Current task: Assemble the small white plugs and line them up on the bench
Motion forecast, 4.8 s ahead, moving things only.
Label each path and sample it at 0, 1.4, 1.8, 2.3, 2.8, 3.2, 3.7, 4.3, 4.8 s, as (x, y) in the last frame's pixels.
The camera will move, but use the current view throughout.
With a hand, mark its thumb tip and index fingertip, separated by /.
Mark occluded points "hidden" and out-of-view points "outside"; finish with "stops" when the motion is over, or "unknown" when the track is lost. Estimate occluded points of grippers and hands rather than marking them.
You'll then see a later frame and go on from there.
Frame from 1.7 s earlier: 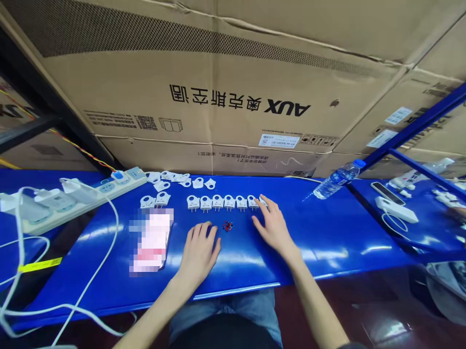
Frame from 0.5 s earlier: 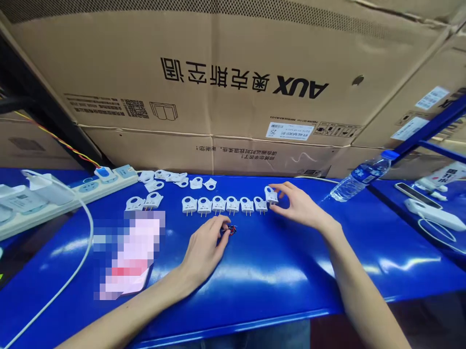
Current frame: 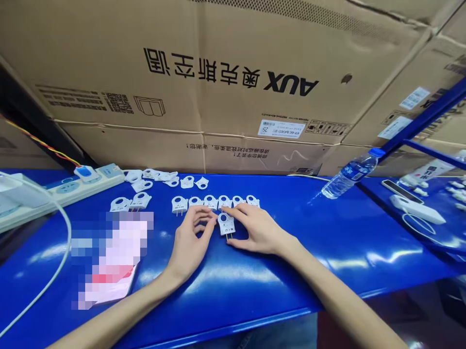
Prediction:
small white plug with ring top: (226, 224) (226, 219) (225, 220) (226, 219) (227, 214) (225, 219) (224, 219) (224, 220) (230, 210)
left hand: (217, 216)/(211, 212) (221, 221)/(217, 218) (219, 221)/(217, 219) (217, 222)/(222, 217) (216, 221)/(212, 209) (218, 219)/(216, 218) (216, 220)/(219, 218) (216, 219)/(220, 217) (216, 220)/(214, 214)
right hand: (228, 242)/(222, 210) (227, 233)/(222, 204) (225, 233)/(221, 209) (224, 232)/(225, 209) (226, 230)/(227, 206) (225, 232)/(224, 212) (225, 233)/(221, 212) (225, 234)/(222, 212) (230, 225)/(229, 201)

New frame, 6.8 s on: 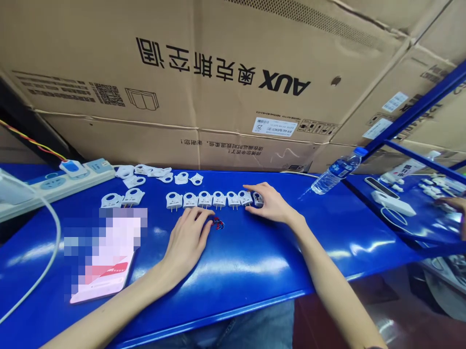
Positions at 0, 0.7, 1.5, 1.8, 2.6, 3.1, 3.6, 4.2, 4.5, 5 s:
small white plug with ring top: (245, 197) (250, 191) (232, 207) (232, 209) (225, 211) (233, 204) (250, 195) stops
left hand: (210, 219)/(214, 216) (215, 216)/(217, 217) (217, 215)/(215, 217) (217, 215)/(214, 218) (217, 214)/(213, 217) (212, 211)/(213, 214) (218, 223)/(219, 224) (211, 223)/(215, 220) (206, 226)/(211, 225) (210, 233)/(215, 231)
right hand: (246, 208)/(242, 187) (245, 203)/(243, 181) (225, 223)/(216, 199) (224, 225)/(213, 203) (222, 225)/(217, 216) (227, 219)/(224, 205) (246, 206)/(244, 184) (238, 212)/(233, 187) (235, 211)/(232, 188) (233, 212)/(232, 188)

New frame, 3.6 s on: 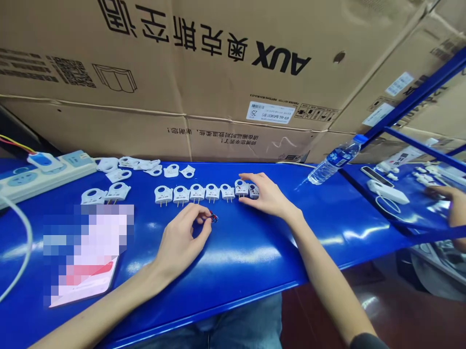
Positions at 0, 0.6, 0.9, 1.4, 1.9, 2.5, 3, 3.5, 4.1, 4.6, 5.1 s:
small white plug with ring top: (227, 192) (227, 192) (227, 192) (227, 192) (224, 190) (215, 201) (214, 201) (213, 204) (212, 210) (210, 212) (209, 208)
left hand: (209, 218)/(211, 219) (203, 219)/(206, 215) (197, 221)/(202, 220) (201, 229)/(206, 227) (205, 225)/(205, 228) (204, 209)/(202, 208) (205, 207)/(207, 204) (204, 207)/(207, 205) (205, 209)/(206, 207) (206, 209)/(202, 207) (202, 204)/(200, 205)
right hand: (240, 199)/(238, 177) (231, 206)/(226, 179) (228, 205)/(225, 181) (226, 206)/(225, 180) (224, 204)/(220, 182) (216, 216)/(209, 190) (216, 217)/(209, 191) (214, 218)/(208, 194) (213, 220)/(205, 199) (210, 222)/(204, 204) (211, 222)/(205, 206)

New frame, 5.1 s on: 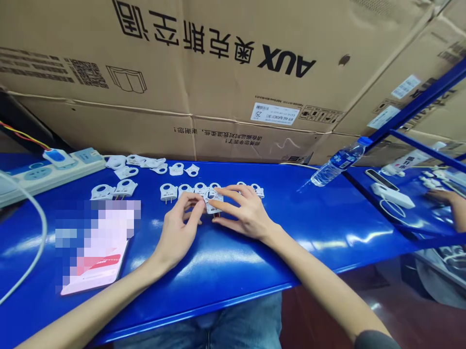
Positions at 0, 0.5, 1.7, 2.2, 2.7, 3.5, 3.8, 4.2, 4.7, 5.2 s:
small white plug with ring top: (213, 205) (213, 206) (231, 188) (232, 190) hidden hidden hidden (229, 187) stops
small white plug with ring top: (215, 188) (215, 188) (215, 188) (215, 188) (213, 196) (218, 195) (225, 188) (214, 201) (213, 204) (217, 209)
left hand: (207, 201)/(204, 203) (210, 202)/(208, 201) (213, 208)/(212, 207) (212, 209)/(210, 206) (208, 216)/(210, 209) (213, 219)/(219, 214) (217, 223)/(221, 220) (214, 218)/(216, 220) (207, 213)/(210, 213) (207, 212)/(216, 204)
right hand: (215, 219)/(208, 203) (214, 221)/(208, 204) (229, 201)/(229, 175) (230, 203)/(227, 187) (220, 209)/(216, 198) (223, 201)/(219, 198) (228, 196)/(225, 192) (222, 209)/(218, 205) (220, 214)/(221, 211) (224, 215)/(212, 195)

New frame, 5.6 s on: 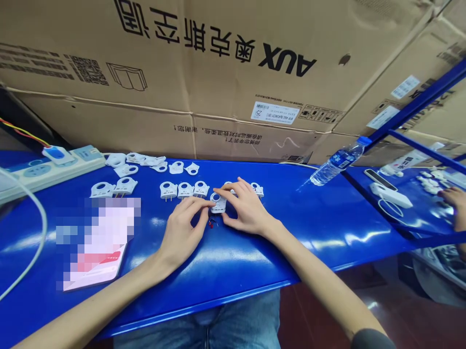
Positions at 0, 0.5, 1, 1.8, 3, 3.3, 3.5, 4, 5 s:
small white plug with ring top: (218, 204) (217, 204) (217, 204) (217, 207) (217, 209) (216, 209) (217, 208) (216, 204) (215, 189)
left hand: (207, 208)/(216, 207) (209, 207)/(214, 205) (209, 205)/(211, 205) (209, 209)/(213, 206) (212, 207)/(213, 207) (211, 206)/(212, 206) (211, 206)/(212, 206) (208, 208)/(211, 206) (209, 212)/(209, 199)
right hand: (224, 212)/(213, 192) (223, 212)/(212, 192) (223, 213)/(212, 192) (222, 217)/(212, 195) (221, 218)/(211, 197) (221, 218)/(210, 197) (221, 218)/(211, 196) (221, 215)/(212, 192) (220, 197)/(218, 192)

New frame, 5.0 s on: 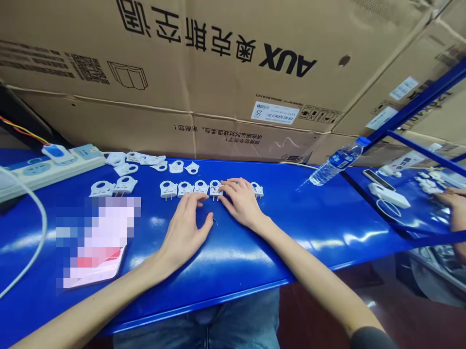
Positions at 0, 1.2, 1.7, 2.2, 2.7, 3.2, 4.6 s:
small white plug with ring top: (201, 187) (200, 192) (206, 201) (211, 192) (212, 193) (212, 195) (211, 199)
left hand: (209, 211)/(209, 198) (212, 217)/(213, 219) (210, 211)/(209, 216) (202, 199)/(203, 201) (209, 205)/(208, 205) (205, 201)/(205, 200) (202, 199)/(206, 198)
right hand: (220, 196)/(218, 191) (214, 209)/(202, 203) (212, 210)/(206, 205) (219, 200)/(211, 193) (220, 200)/(211, 197) (222, 202)/(216, 202) (222, 205)/(218, 209)

